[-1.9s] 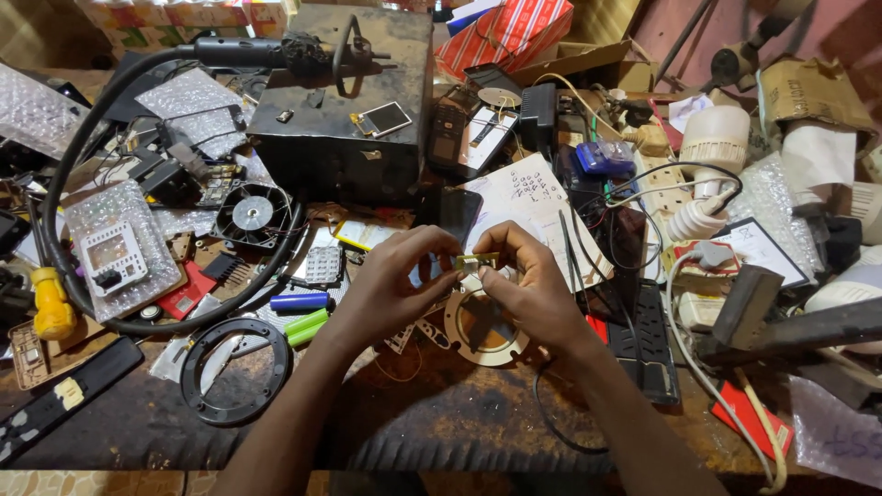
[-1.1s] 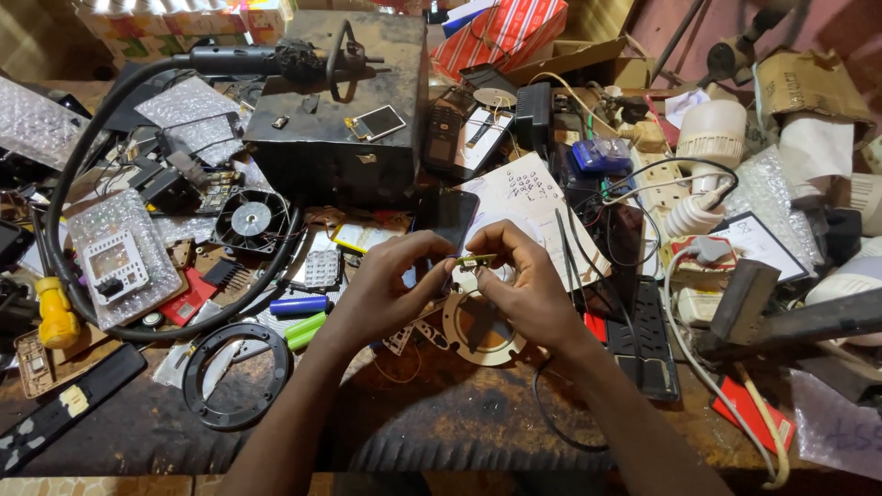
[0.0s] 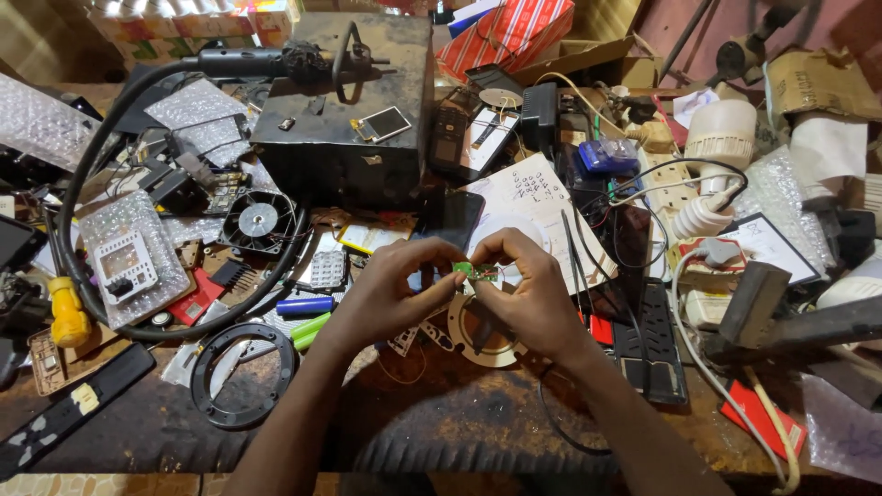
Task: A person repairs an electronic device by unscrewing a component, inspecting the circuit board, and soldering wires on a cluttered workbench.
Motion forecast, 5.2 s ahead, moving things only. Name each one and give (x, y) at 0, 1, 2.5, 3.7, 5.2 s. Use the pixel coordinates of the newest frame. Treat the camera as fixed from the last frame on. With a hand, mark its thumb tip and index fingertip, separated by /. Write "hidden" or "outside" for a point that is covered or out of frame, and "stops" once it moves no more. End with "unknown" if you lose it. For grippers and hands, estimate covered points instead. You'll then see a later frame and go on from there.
small green circuit board with wires: (475, 271) (473, 275) (464, 274) (468, 314) (462, 331)
left hand: (462, 276)/(467, 267) (458, 290)/(469, 267) (449, 283)/(457, 264) (446, 303)/(437, 316) (454, 336)/(451, 327)
right hand: (476, 282)/(470, 264) (478, 284)/(468, 270) (457, 291)/(465, 265) (470, 346)/(477, 302) (470, 350)/(490, 334)

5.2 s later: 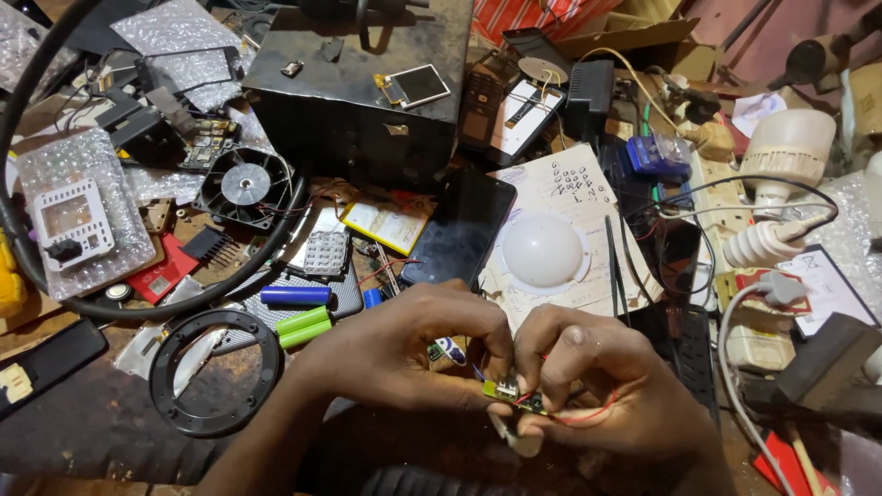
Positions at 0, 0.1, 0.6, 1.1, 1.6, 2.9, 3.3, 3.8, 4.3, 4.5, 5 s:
small green circuit board with wires: (514, 395) (513, 396) (508, 400) (507, 400) (509, 405) (505, 379) (501, 376) (499, 379) (496, 380) (495, 380) (496, 391)
left hand: (503, 403)/(495, 382) (505, 405)/(493, 384) (499, 418)/(495, 391) (497, 418)/(493, 392) (499, 421)/(491, 393) (499, 406)/(486, 374) (496, 413)/(508, 351) (491, 435)/(510, 356) (484, 442)/(497, 371) (487, 442)/(501, 371) (491, 416)/(514, 406)
right hand: (526, 428)/(554, 408) (519, 429)/(556, 411) (518, 434)/(558, 412) (517, 431)/(557, 419) (522, 435)/(554, 411) (508, 405)/(533, 361) (508, 396)/(530, 373) (509, 397)/(523, 369) (511, 381)/(514, 366) (514, 380)/(511, 365) (515, 397)/(529, 367)

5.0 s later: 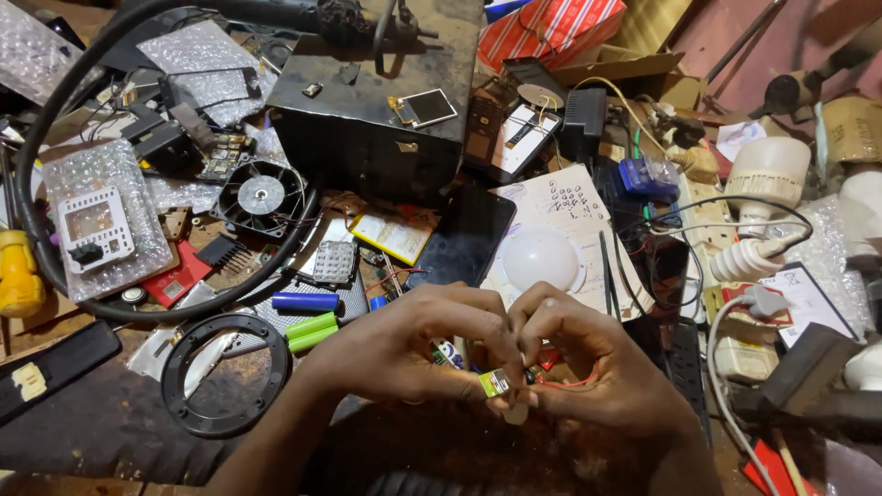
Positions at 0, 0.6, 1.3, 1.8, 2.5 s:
small green circuit board with wires: (504, 382) (501, 382) (503, 365) (503, 356) (508, 356)
left hand: (503, 398)/(521, 394) (511, 391)/(517, 387) (507, 389)/(524, 359) (510, 383)/(517, 355) (510, 384)/(496, 349)
right hand: (521, 390)/(533, 362) (517, 402)/(523, 375) (525, 373)/(525, 351) (525, 360)/(518, 336) (536, 363)/(514, 330)

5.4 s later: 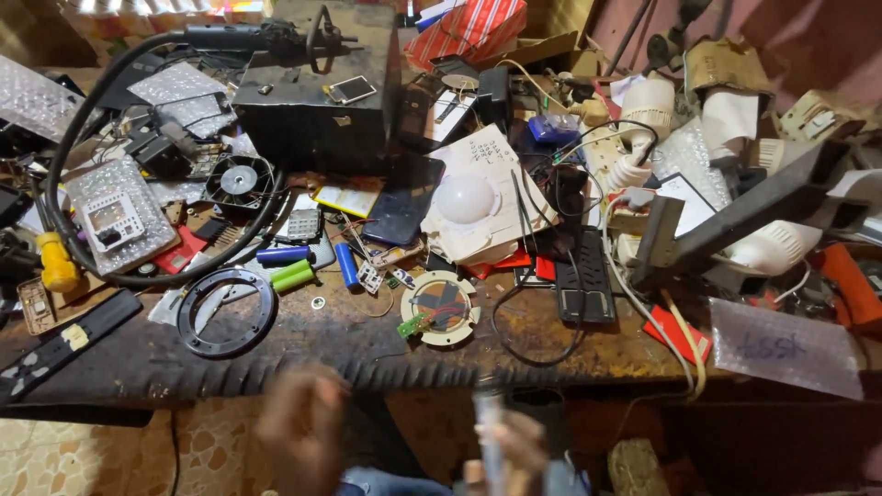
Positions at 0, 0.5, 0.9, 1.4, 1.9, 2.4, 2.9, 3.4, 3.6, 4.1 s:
soldering iron with pale handle: (489, 413) (415, 430) (355, 443) (282, 459) (289, 452) (289, 453) (292, 453) (289, 450) (287, 454) (290, 459)
right hand: (482, 456)/(497, 434) (508, 424)/(509, 405) (519, 324)/(527, 299) (509, 330)/(523, 329) (508, 328)/(517, 328) (512, 325)/(515, 321) (307, 373)/(295, 354) (308, 359)/(294, 355) (300, 357)/(288, 355) (315, 347)/(303, 338)

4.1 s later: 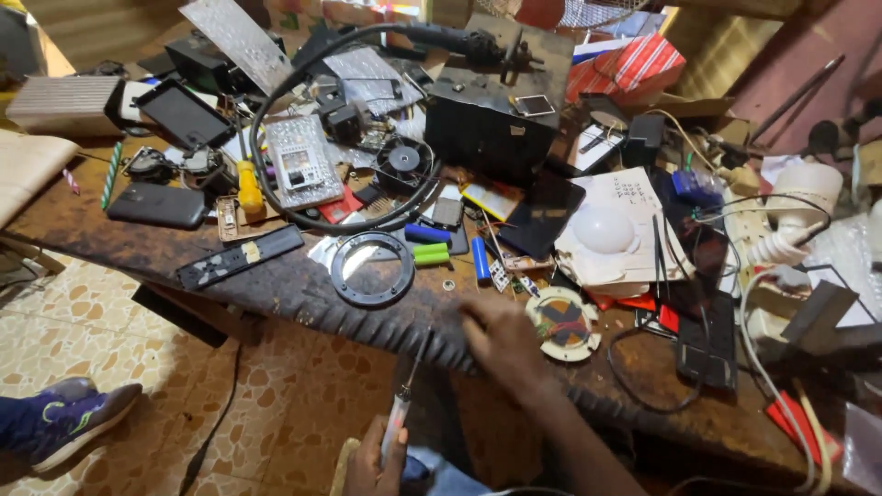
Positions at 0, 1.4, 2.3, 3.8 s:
left hand: (401, 425)/(403, 436) (399, 424)/(393, 424) stops
right hand: (463, 316)/(455, 305) (467, 314)/(454, 310) (456, 319)/(443, 321) (468, 319)/(461, 316)

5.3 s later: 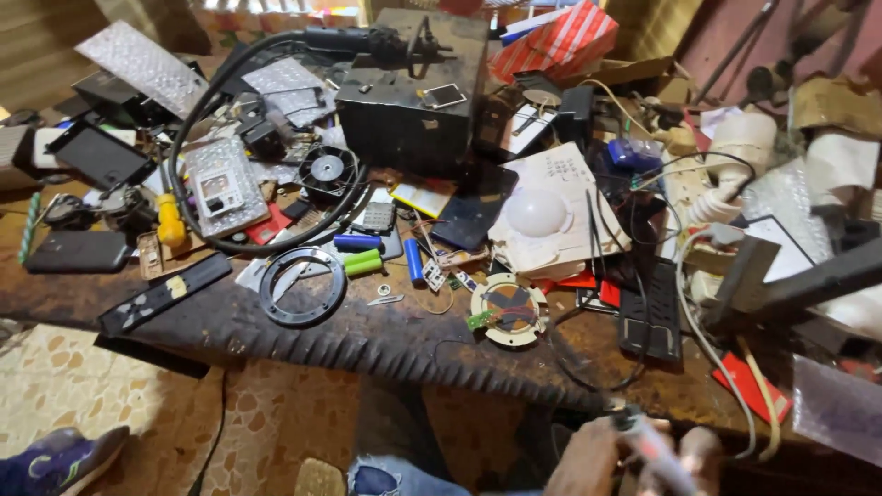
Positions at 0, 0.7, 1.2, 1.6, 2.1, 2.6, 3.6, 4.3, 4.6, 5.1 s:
small green circuit board with wires: (480, 320) (480, 320) (480, 333) (479, 335) (478, 340) (485, 343) (498, 363) stops
soldering iron with pale handle: (637, 431) (606, 409) (576, 393) (573, 384) (582, 382) (589, 386) (595, 406) (582, 409) stops
left hand: (643, 454)/(659, 435) (468, 335)/(459, 313) (471, 338)/(459, 327) (470, 339)/(458, 330) (460, 336)/(455, 333) (464, 341)/(462, 335) (474, 360)/(469, 357) stops

